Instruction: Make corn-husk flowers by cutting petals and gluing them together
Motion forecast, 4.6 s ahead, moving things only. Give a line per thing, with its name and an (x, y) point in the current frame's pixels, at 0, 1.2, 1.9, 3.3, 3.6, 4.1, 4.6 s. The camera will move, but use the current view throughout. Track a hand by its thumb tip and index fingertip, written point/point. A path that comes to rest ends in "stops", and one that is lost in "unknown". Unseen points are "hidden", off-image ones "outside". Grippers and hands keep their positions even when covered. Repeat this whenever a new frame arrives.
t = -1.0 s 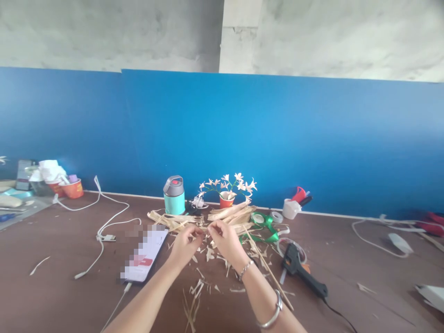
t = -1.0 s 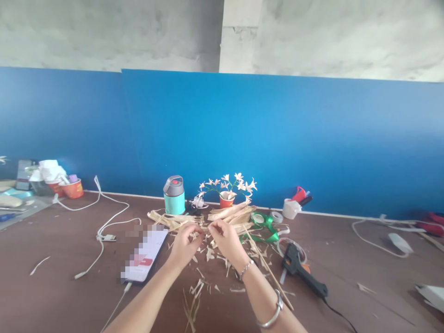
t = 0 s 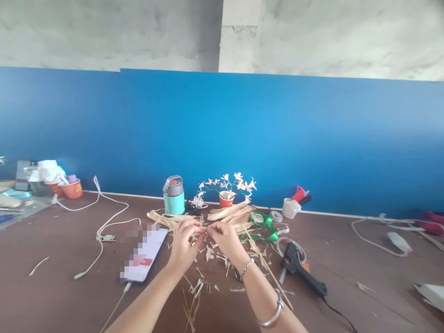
left hand: (203, 233)/(203, 236) (203, 233)/(203, 233) (201, 232)/(203, 236) (198, 229)/(200, 231) (206, 237)/(211, 229) (209, 235)/(213, 239) (205, 231)/(210, 230)
right hand: (209, 229)/(207, 234) (212, 236)/(208, 237) (213, 239)/(208, 230) (217, 232)/(213, 232) (215, 237)/(210, 238) (214, 238)/(208, 239) (218, 234)/(212, 236)

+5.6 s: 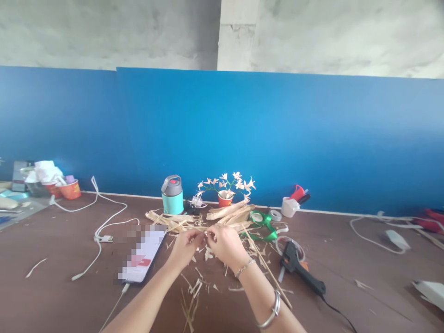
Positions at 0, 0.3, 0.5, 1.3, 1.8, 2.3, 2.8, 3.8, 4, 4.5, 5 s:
left hand: (203, 233)/(205, 245) (204, 233)/(204, 246) (203, 232)/(204, 245) (204, 232)/(206, 242) (203, 232)/(204, 244) (202, 231)/(204, 241) (198, 227)/(202, 231) (206, 232)/(210, 241) (206, 233)/(210, 242) (207, 233)/(209, 242) (211, 236)/(209, 247)
right hand: (212, 235)/(208, 238) (214, 236)/(209, 237) (214, 234)/(208, 233) (211, 232)/(207, 236) (213, 229)/(209, 234) (215, 228)/(211, 233) (211, 243)/(203, 246) (209, 229)/(209, 232) (209, 227)/(208, 231) (208, 230)/(206, 232) (212, 229)/(210, 233)

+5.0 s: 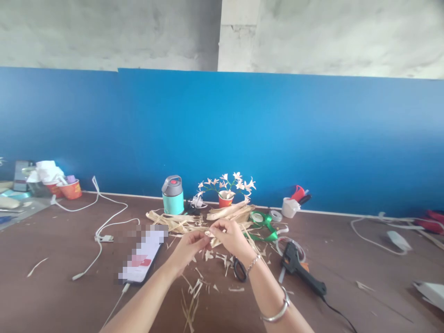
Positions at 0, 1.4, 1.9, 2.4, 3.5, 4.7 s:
black hot glue gun: (296, 264) (296, 264) (297, 264) (286, 248) (236, 260) (236, 261)
small corn-husk flower piece: (209, 234) (209, 237) (214, 243) stops
left hand: (211, 237)/(209, 247) (211, 240)/(210, 246) (216, 243)/(214, 249) stops
right hand: (212, 229)/(210, 234) (257, 228)/(252, 228) (308, 280)/(300, 262) (274, 246)/(275, 248) (237, 265)/(234, 261) (236, 261)/(235, 262)

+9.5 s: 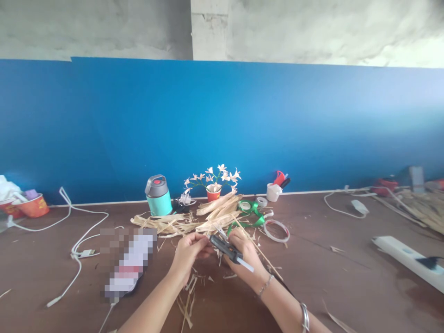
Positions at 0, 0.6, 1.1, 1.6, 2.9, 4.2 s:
black hot glue gun: (225, 249) (226, 249) (226, 249) (225, 248) (219, 246) (217, 245)
right hand: (231, 251)/(231, 253) (231, 251)/(232, 255) (232, 253)/(233, 255) (231, 251)/(232, 254) (221, 268)/(219, 238) (213, 297)/(219, 233)

